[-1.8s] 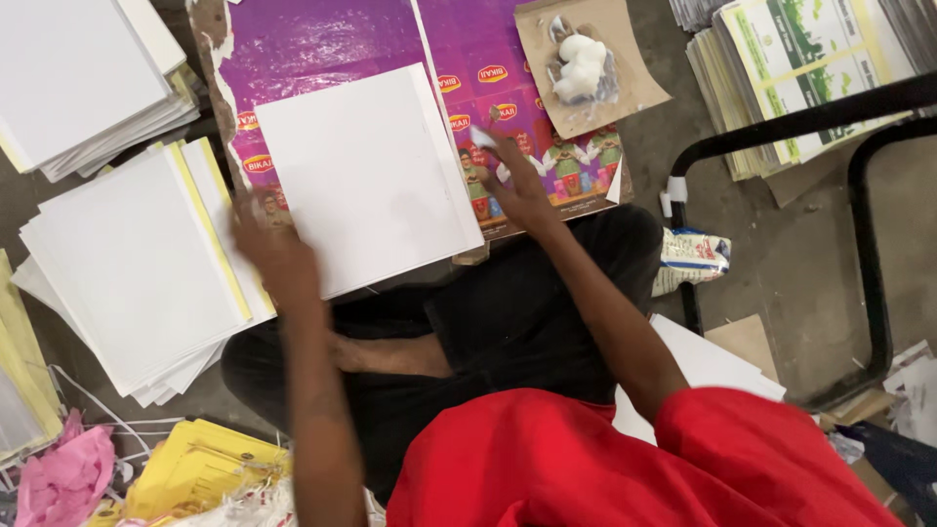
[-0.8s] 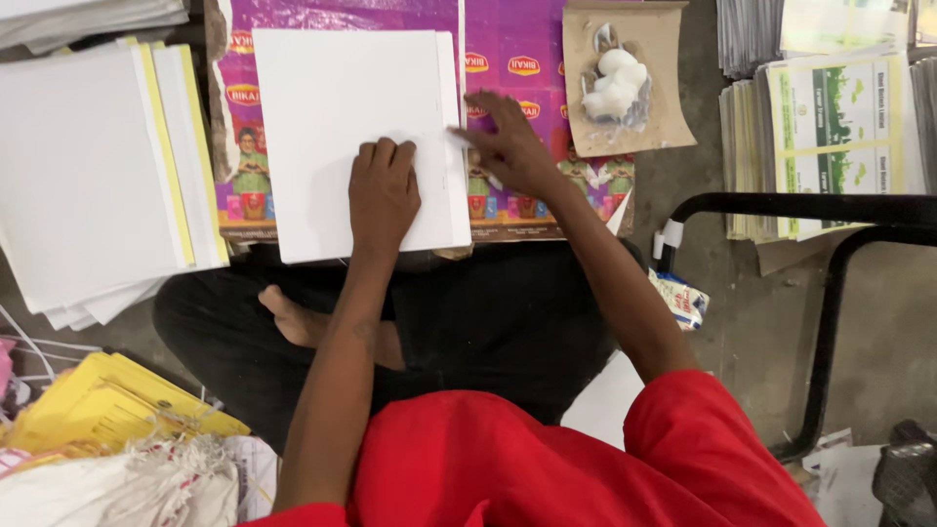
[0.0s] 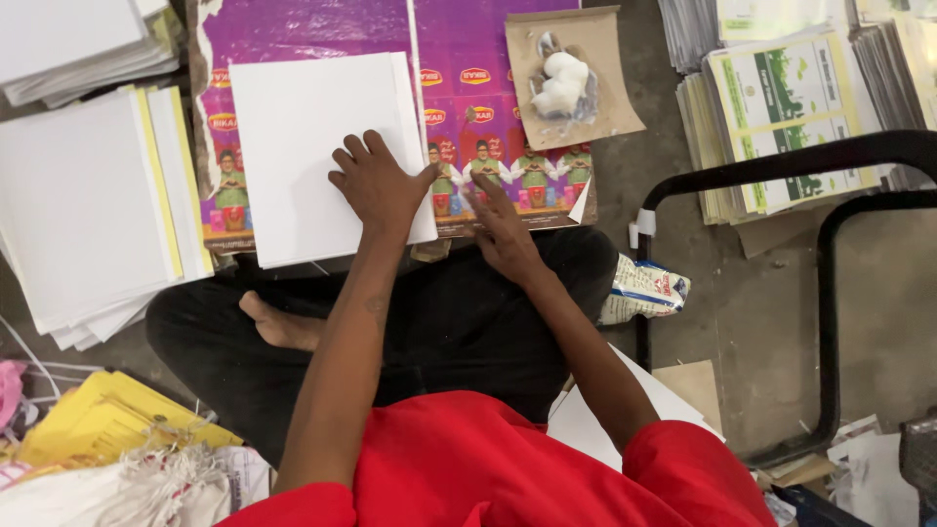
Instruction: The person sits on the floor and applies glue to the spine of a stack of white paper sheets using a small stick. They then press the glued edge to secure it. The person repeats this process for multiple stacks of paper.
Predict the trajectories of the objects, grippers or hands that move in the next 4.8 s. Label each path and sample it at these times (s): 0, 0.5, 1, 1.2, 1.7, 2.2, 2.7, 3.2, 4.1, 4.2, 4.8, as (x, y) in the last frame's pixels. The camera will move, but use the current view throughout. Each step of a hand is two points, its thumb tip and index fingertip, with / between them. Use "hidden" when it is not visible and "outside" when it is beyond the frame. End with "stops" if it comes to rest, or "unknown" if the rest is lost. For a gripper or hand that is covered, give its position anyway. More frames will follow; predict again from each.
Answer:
left hand: (436, 170)/(374, 150) (425, 171)/(381, 154) (431, 166)/(383, 155) (436, 167)/(377, 156) (431, 171)/(388, 156) (430, 166)/(392, 163) (421, 167)/(403, 170) (417, 169)/(404, 174) (413, 178)/(406, 158) stops
right hand: (471, 231)/(463, 188) (478, 222)/(485, 177) (456, 182)/(479, 135) (457, 186)/(484, 143) (451, 182)/(484, 134) (432, 186)/(484, 133) (442, 176)/(490, 130) (429, 172)/(477, 113) (419, 105)/(441, 27) (424, 151)/(447, 69) (429, 236)/(441, 188)

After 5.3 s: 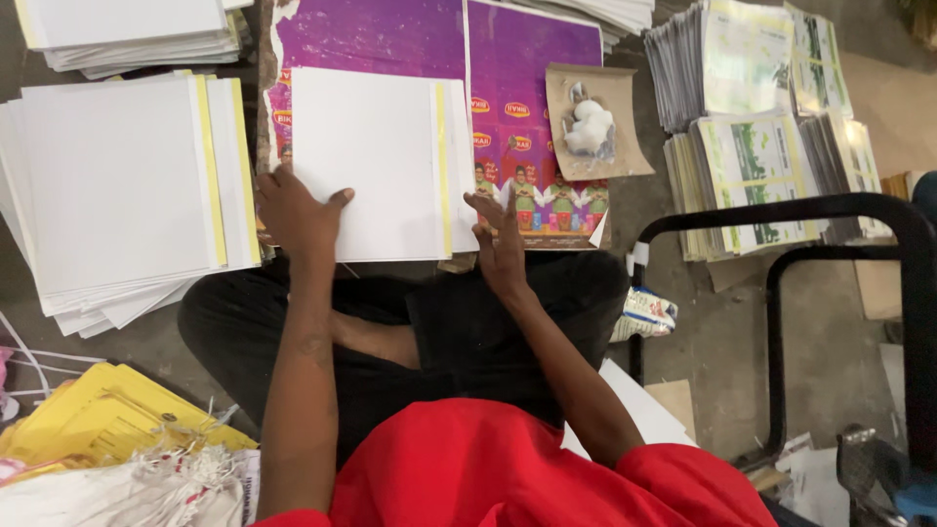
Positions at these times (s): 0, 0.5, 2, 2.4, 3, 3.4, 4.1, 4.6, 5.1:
white paper sheet with yellow-edged flap: (369, 167) (135, 164) (125, 159) stops
left hand: (351, 197)/(284, 174) (87, 212)/(29, 191) (344, 242)/(329, 201) (427, 196)/(415, 161) (435, 160)/(437, 141) (432, 163)/(437, 137) (438, 156)/(431, 140) (468, 173)/(432, 145) (451, 170)/(442, 170)
right hand: (476, 224)/(513, 184) (473, 224)/(510, 185) (473, 246)/(492, 181) (498, 215)/(529, 158) (463, 98)/(460, 61) (469, 131)/(452, 97) (473, 280)/(460, 234) (506, 239)/(524, 197) (481, 188)/(513, 143)

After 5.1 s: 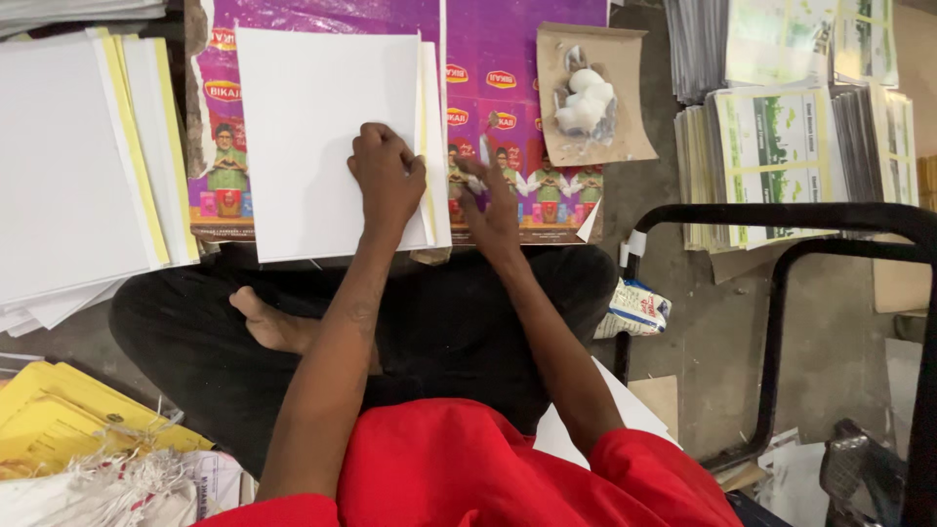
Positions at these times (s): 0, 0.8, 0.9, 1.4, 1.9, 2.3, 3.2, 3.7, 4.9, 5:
white paper sheet with yellow-edged flap: (337, 143) (335, 148) (335, 147) (334, 143) (329, 153) (183, 155) (48, 167) stops
left hand: (421, 164)/(410, 166) (414, 171)/(406, 138) (413, 170)/(408, 140) (416, 170)/(414, 145) (303, 186)/(210, 154) (166, 194)/(42, 155) (423, 167)/(426, 143) (404, 171)/(413, 142) (445, 174)/(407, 144) (438, 171)/(411, 143)
right hand: (454, 190)/(489, 137) (409, 54)/outside (411, 70)/outside (424, 239)/(480, 163) (440, 251)/(508, 191) (434, 249)/(500, 200) (473, 181)/(489, 132) (425, 91)/(423, 46) (481, 237)/(513, 196) (485, 236)/(518, 194)

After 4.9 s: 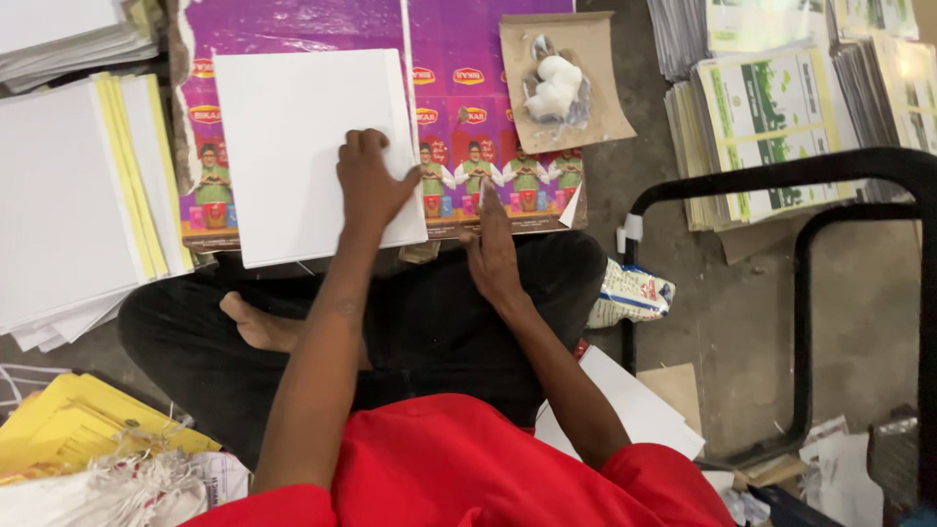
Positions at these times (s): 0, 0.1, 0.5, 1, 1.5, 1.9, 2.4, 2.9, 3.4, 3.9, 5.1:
left hand: (423, 172)/(383, 145) (416, 170)/(387, 144) (410, 171)/(394, 177) (407, 172)/(380, 137) (398, 178)/(394, 158) (398, 173)/(395, 159) (401, 164)/(395, 156) (392, 81)/(346, 79) (393, 89)/(361, 84) (325, 117)/(296, 92) (309, 159)/(277, 131)
right hand: (459, 228)/(485, 185) (464, 227)/(492, 183) (440, 194)/(480, 141) (404, 146)/(454, 71) (389, 67)/outside (417, 199)/(454, 114) (422, 260)/(507, 192) (447, 251)/(494, 200) (441, 249)/(509, 203) (459, 255)/(498, 201) (375, 267)/(392, 203)

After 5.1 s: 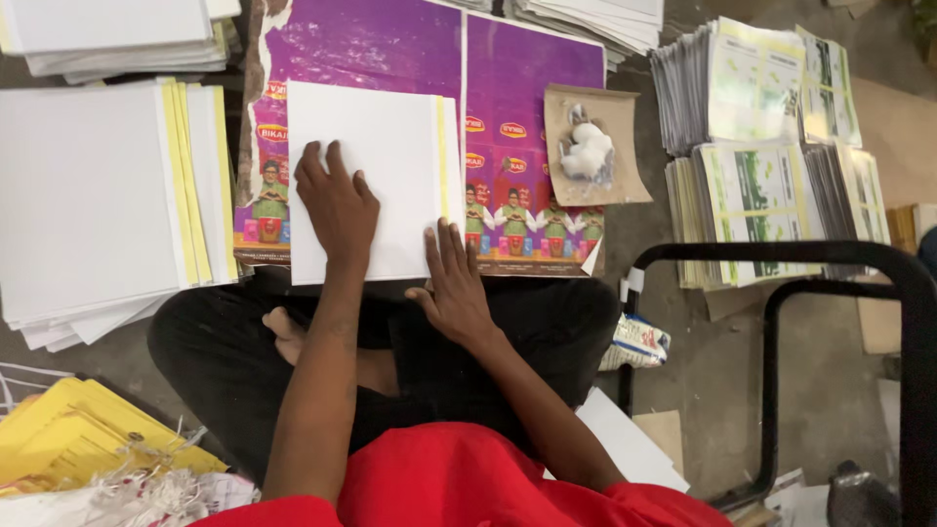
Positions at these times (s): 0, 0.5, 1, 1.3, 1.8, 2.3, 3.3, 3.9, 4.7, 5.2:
white paper sheet with yellow-edged flap: (369, 183) (396, 181) (390, 178) (389, 179) (313, 170) (143, 181) (170, 170) stops
left hand: (357, 174)/(332, 144) (356, 193)/(312, 171) (350, 197)/(307, 175) (351, 200)/(307, 175) (244, 189)/(226, 169) (62, 229)/(46, 201) (336, 280)/(322, 259) (370, 263)/(360, 243) (442, 189)/(448, 169) (438, 189)/(446, 168)
right hand: (407, 286)/(433, 227) (467, 240)/(506, 198) (456, 234)/(497, 195) (457, 232)/(491, 193) (418, 250)/(456, 196) (494, 297)/(547, 243) (639, 152)/(631, 119) (634, 189)/(649, 160) (483, 114)/(479, 84) (485, 170)/(467, 144)

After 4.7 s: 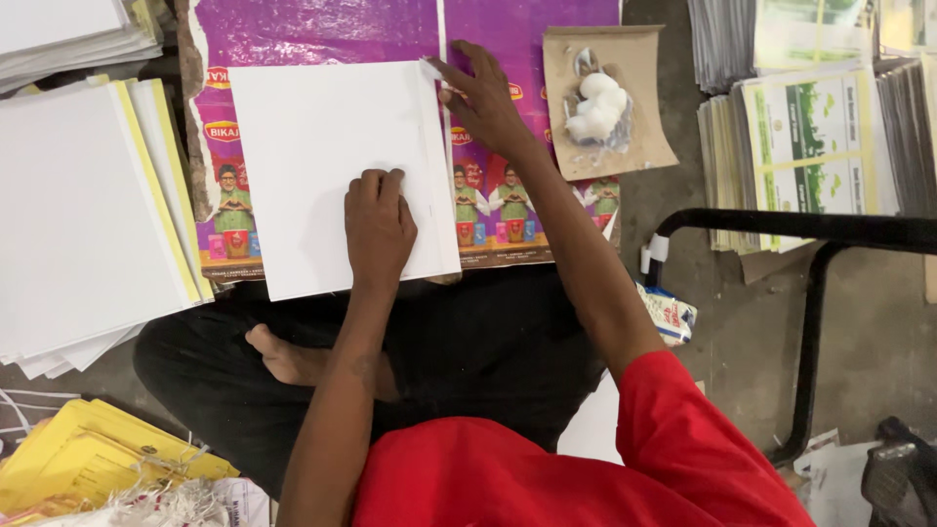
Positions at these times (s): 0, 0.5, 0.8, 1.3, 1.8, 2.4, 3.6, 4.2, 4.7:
left hand: (396, 198)/(400, 174) (392, 198)/(397, 174) (389, 195)/(394, 171) (435, 189)/(393, 176) (445, 193)/(401, 172) (444, 198)/(395, 177) (433, 188)/(401, 182) (428, 192)/(414, 198) (428, 197)/(403, 176)
right hand: (441, 95)/(432, 59) (453, 160)/(427, 133) (467, 251)/(438, 219) (478, 285)/(484, 241) (494, 254)/(522, 207) (441, 222)/(489, 165) (441, 226)/(479, 176) (445, 196)/(500, 140) (423, 104)/(481, 42)

